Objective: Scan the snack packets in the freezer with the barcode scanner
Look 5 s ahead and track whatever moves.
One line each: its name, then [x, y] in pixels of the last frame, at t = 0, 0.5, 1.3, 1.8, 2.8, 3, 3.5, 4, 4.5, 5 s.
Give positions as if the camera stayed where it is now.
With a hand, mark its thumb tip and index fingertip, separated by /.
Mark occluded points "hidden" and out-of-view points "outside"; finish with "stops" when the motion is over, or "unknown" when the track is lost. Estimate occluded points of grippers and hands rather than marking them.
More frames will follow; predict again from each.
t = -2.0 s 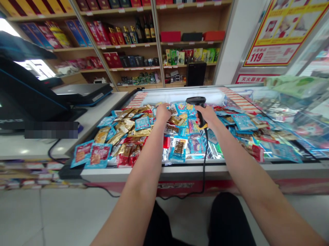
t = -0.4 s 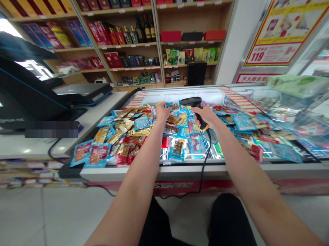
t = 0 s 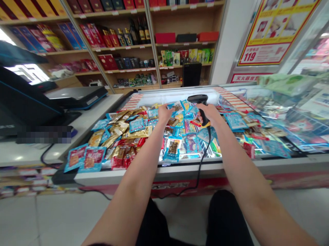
black barcode scanner: [200, 106] [224, 104] [186, 107] [187, 108] [187, 109] [187, 109] [187, 109] [187, 109] [194, 109] [223, 105]
gold snack packet: [173, 122] [173, 122] [172, 122] [172, 120] [168, 108] [168, 108] [168, 108] [167, 109] [174, 109] [203, 106]
right hand: [196, 106]/[199, 110] [219, 104]/[221, 107] [183, 107]/[185, 111] [183, 108]/[187, 112] [184, 109]/[187, 114] [184, 110]/[187, 115] [184, 110]/[187, 115] [184, 111]/[187, 115] [191, 110]/[194, 114] [217, 106]/[219, 109]

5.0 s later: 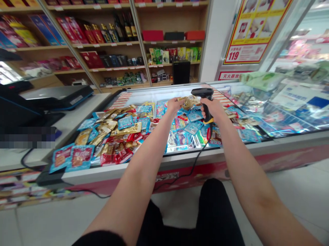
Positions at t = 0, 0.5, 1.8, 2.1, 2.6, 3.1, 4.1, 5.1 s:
black barcode scanner: [205, 100] [201, 106] [177, 107] [177, 107] [176, 107] [173, 110] [174, 110] [211, 104]
gold snack packet: [188, 103] [190, 110] stops
blue packet with brown snack: [162, 143] [162, 143] [155, 114] [156, 114] [156, 108] [156, 109] [157, 110] hidden
left hand: [184, 102]/[183, 100] [181, 122]/[178, 111] [162, 114]/[153, 113] [158, 117]/[152, 114] [154, 109]/[153, 106] unknown
right hand: [200, 101]/[202, 104] [197, 106]/[200, 109] [174, 108]/[177, 110] [174, 108]/[177, 111] [172, 109]/[176, 112] [171, 113]/[175, 117] [171, 115]/[176, 117] [206, 104]/[208, 107]

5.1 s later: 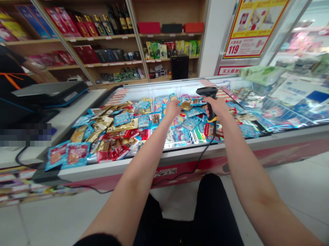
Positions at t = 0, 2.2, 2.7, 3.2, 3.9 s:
black barcode scanner: [209, 99] [175, 103] stops
blue packet with brown snack: [156, 120] hidden hidden hidden [156, 101]
right hand: [204, 100]/[206, 103] [172, 105]/[175, 108] stops

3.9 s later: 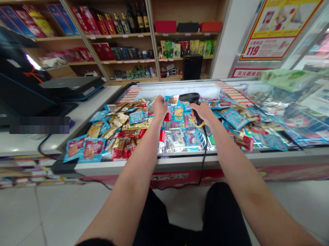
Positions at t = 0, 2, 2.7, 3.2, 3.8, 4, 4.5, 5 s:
light blue snack packet: hidden hidden [167, 104] [172, 100] [177, 100] [177, 100] [176, 101] hidden
left hand: [165, 102]/[165, 103] [167, 106]/[167, 104] [171, 108]/[168, 108] [169, 106]/[167, 106] [172, 105]/[172, 106] stops

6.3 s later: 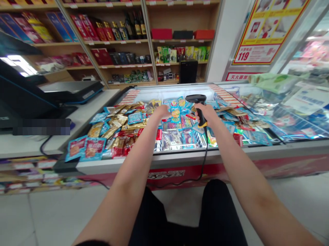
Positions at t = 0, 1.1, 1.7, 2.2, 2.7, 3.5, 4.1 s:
black barcode scanner: [198, 105] [183, 106] [181, 108] [181, 109] [181, 109] [195, 108] [233, 106]
light blue printed snack packet: [135, 118] [162, 107] [161, 104] [162, 103] [162, 103] [173, 104] [214, 106]
left hand: [169, 118]/[170, 113] [162, 110]/[159, 106] [160, 105]/[159, 101] [159, 105]/[158, 101] [160, 104]/[158, 101] [172, 104]/[171, 101] [204, 105]/[203, 98]
right hand: [194, 106]/[196, 110] [180, 108]/[183, 110] [179, 111]/[182, 112] [179, 111]/[182, 114] [178, 112]/[182, 114] [190, 109]/[193, 112] [228, 106]/[231, 109]

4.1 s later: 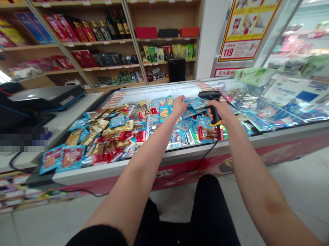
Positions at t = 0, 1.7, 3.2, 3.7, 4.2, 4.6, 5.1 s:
black barcode scanner: [212, 103] [164, 108] [163, 110] [181, 108] [208, 104] [186, 107] [162, 111]
red snack packet: [150, 112] [145, 107] [142, 104] [162, 107] [188, 108] [186, 108] [183, 108]
left hand: [187, 103]/[186, 96] [146, 107]/[145, 106] [144, 105]/[141, 105] [162, 106]/[160, 104] [184, 108]/[185, 101] [161, 112]/[163, 104] [131, 134]/[121, 121]
right hand: [208, 103]/[210, 106] [161, 110]/[163, 112] [160, 113]/[164, 115] [177, 109]/[180, 112] [203, 105]/[205, 107] [182, 108]/[185, 112] [159, 112]/[161, 115]

